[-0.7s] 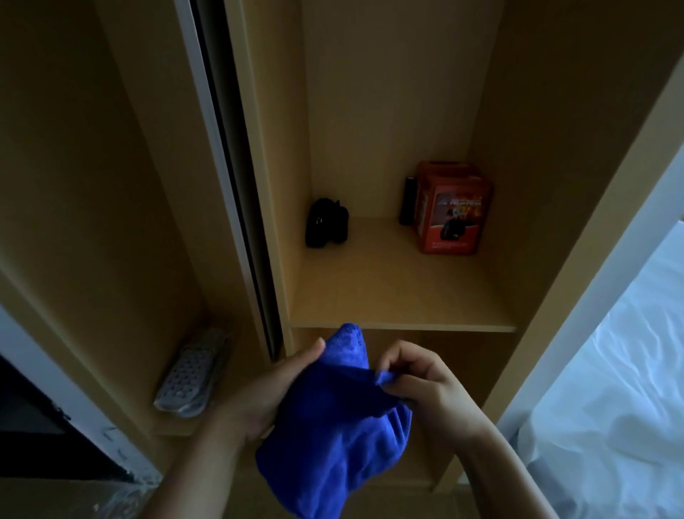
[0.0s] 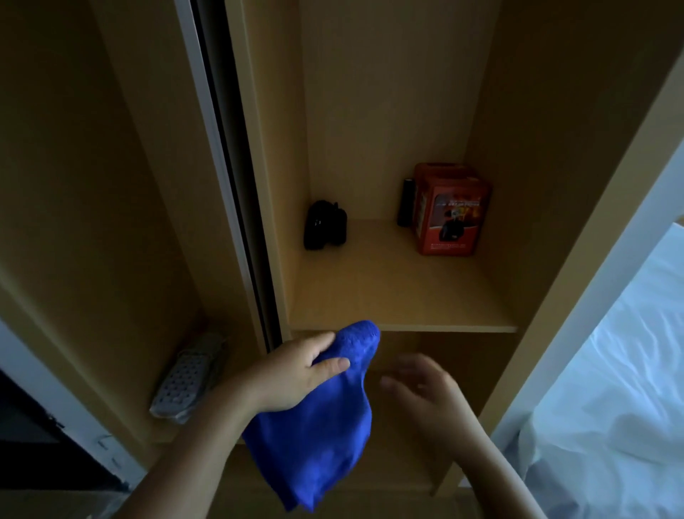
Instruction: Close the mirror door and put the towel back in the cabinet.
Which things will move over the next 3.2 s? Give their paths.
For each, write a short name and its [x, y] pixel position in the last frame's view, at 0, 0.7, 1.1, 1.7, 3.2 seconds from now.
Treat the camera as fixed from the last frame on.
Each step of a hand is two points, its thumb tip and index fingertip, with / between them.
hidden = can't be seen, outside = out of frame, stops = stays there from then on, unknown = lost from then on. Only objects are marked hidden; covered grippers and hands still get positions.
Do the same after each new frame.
blue towel: [317, 419] [372, 399] [374, 382] [453, 294] [450, 273]
left hand: [351, 355]/[343, 322] [334, 401]/[332, 382] [322, 317]/[322, 318] [422, 254]/[424, 270] [456, 291]/[438, 263]
right hand: [373, 382]/[383, 363] [395, 324]/[405, 350] [426, 336]/[414, 331] [501, 261]/[501, 254] [455, 276]/[464, 264]

